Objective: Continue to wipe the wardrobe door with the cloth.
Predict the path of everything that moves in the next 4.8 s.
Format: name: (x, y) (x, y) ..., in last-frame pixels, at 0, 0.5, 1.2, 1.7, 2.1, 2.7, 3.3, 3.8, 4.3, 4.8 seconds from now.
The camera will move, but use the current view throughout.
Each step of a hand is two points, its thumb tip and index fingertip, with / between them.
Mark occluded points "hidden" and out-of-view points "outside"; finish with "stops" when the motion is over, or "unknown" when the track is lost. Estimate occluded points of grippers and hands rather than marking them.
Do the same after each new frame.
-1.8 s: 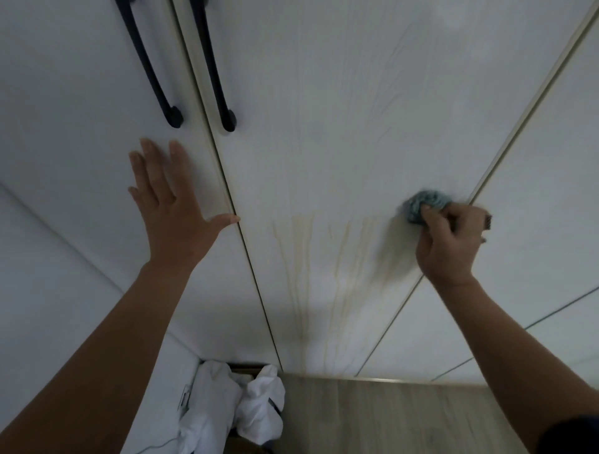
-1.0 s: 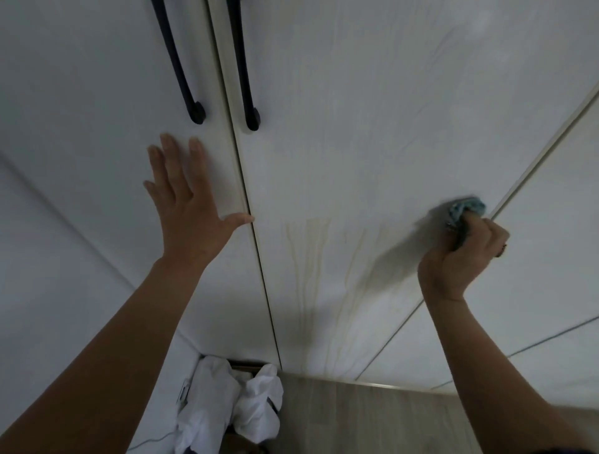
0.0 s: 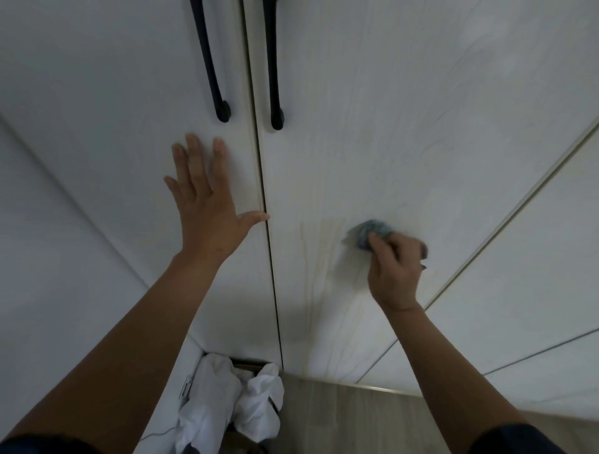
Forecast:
blue-gray cleaning cloth: (379, 235) (350, 244) (358, 207) (312, 201) (297, 207) (302, 238) (302, 230) (289, 267) (287, 272) (297, 261)
left hand: (271, 214)/(210, 143) (271, 214)/(213, 141) (270, 214)/(213, 143) (272, 215)/(213, 143) (267, 210)/(214, 144) (270, 220)/(224, 179) (266, 228)/(236, 197) (273, 247)/(249, 217) (272, 253)/(248, 220) (276, 263)/(247, 226)
right hand: (379, 242)/(375, 232) (355, 248)/(345, 237) (364, 215)/(360, 204) (316, 205)/(307, 199) (294, 214)/(280, 208) (281, 247)/(273, 243) (284, 243)/(278, 245) (290, 271)/(277, 268) (294, 276)/(277, 273) (308, 265)/(289, 261)

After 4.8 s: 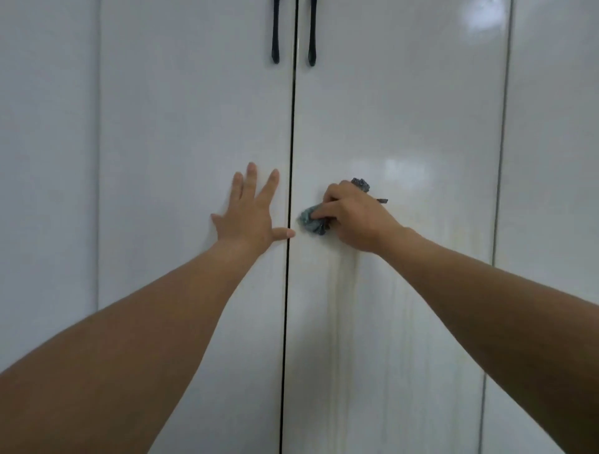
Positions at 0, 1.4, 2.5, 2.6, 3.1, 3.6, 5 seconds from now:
blue-gray cleaning cloth: (322, 215) (386, 188) (410, 243) (420, 219) (447, 207) (449, 237) (433, 236)
left hand: (295, 233)/(273, 169) (294, 254)/(274, 193) (295, 276)/(275, 205) (295, 274)/(273, 204) (295, 274)/(274, 206) (294, 274)/(275, 210) (294, 274)/(275, 212)
right hand: (333, 220)/(312, 217) (403, 194)/(380, 186) (421, 255)/(405, 244) (436, 225)/(417, 216) (463, 217)/(443, 204) (462, 249)/(443, 232) (440, 254)/(428, 233)

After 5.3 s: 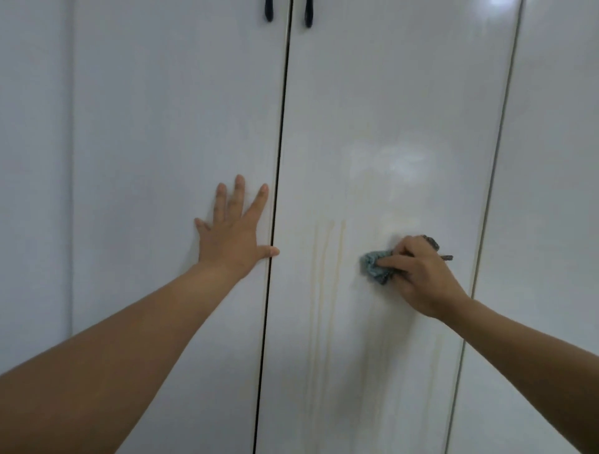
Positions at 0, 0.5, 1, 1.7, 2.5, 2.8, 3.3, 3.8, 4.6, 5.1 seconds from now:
blue-gray cleaning cloth: (386, 263) (392, 231) (376, 219) (380, 201) (357, 211) (335, 268) (311, 281) (286, 307) (298, 290) (297, 295)
left hand: (278, 248)/(260, 182) (276, 246)/(259, 183) (275, 247)/(260, 183) (276, 247)/(261, 185) (275, 248)/(260, 188) (276, 247)/(261, 188) (275, 250)/(260, 192) (257, 288)/(257, 198) (267, 325)/(234, 246) (270, 331)/(234, 247)
right hand: (395, 271)/(382, 259) (404, 240)/(392, 227) (388, 230)/(377, 218) (386, 222)/(379, 198) (367, 222)/(355, 209) (337, 272)/(330, 263) (314, 283)/(308, 277) (290, 318)/(284, 314) (297, 302)/(293, 296) (296, 307)/(290, 301)

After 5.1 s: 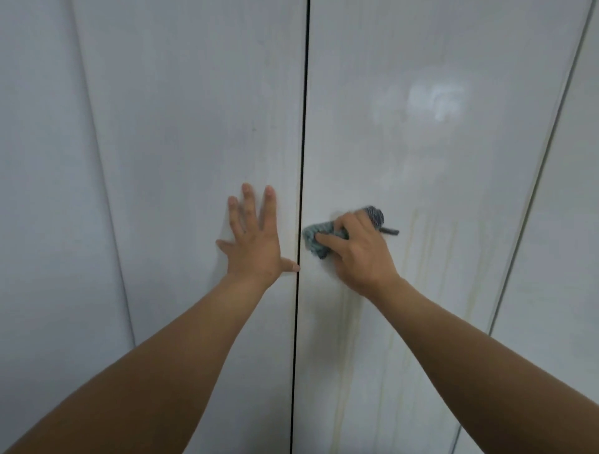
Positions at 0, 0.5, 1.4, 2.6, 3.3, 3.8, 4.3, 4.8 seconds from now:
blue-gray cleaning cloth: (329, 235) (338, 254) (373, 230) (426, 207) (465, 246) (468, 267) (444, 285) (427, 283)
right hand: (329, 246)/(322, 241) (336, 264)/(331, 259) (371, 236)/(363, 230) (430, 215)/(418, 210) (466, 254)/(459, 245) (476, 282)/(468, 265) (453, 301)/(446, 283) (440, 295)/(429, 277)

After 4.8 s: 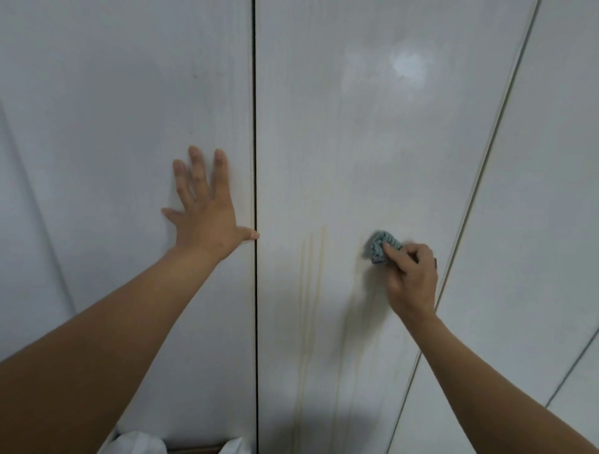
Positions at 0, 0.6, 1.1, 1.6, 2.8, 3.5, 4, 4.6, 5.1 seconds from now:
blue-gray cleaning cloth: (386, 247) (399, 205) (383, 186) (332, 195) (271, 277) (285, 211) (284, 258) (311, 297) (325, 296)
left hand: (260, 238)/(215, 151) (260, 237)/(214, 152) (261, 238)/(214, 154) (261, 235)/(214, 154) (259, 234)/(212, 154) (260, 233)/(213, 156) (259, 233)/(215, 157) (266, 259)/(218, 199) (262, 263)/(220, 202)
right hand: (397, 258)/(388, 241) (404, 223)/(398, 203) (387, 206)/(382, 181) (344, 209)/(334, 193) (273, 281)/(269, 284) (289, 223)/(281, 214) (285, 266)/(276, 262) (315, 302)/(304, 300) (329, 298)/(322, 299)

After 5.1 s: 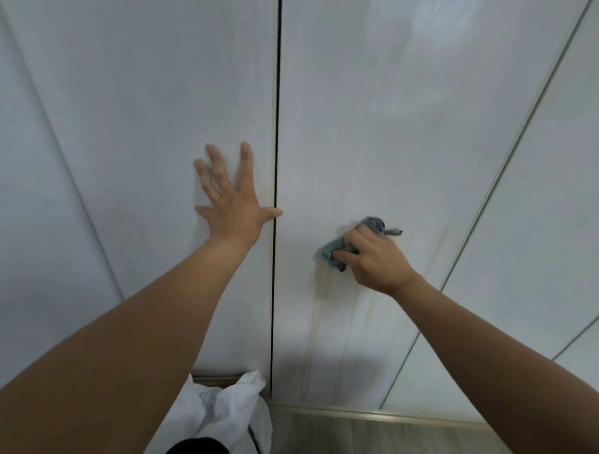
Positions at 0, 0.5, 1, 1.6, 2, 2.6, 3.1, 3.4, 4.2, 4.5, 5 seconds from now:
blue-gray cleaning cloth: (343, 247) (370, 237) (385, 235) (386, 218) (411, 214) (445, 212) (443, 234) (433, 271) (433, 257) (377, 283) (360, 276)
left hand: (281, 212)/(240, 145) (275, 214)/(241, 147) (276, 215)/(242, 146) (276, 216)/(243, 147) (276, 221)/(242, 151) (277, 222)/(245, 151) (277, 222)/(245, 151) (277, 222)/(245, 150) (276, 280)/(235, 241) (276, 287)/(238, 246) (277, 288)/(240, 247)
right hand: (348, 249)/(340, 251) (372, 238)/(365, 237) (391, 238)/(382, 235) (390, 221)/(380, 214) (412, 219)/(405, 215) (454, 222)/(444, 212) (455, 253)/(445, 235) (440, 289)/(435, 268) (431, 272)/(439, 253) (388, 297)/(380, 280) (370, 286)/(365, 272)

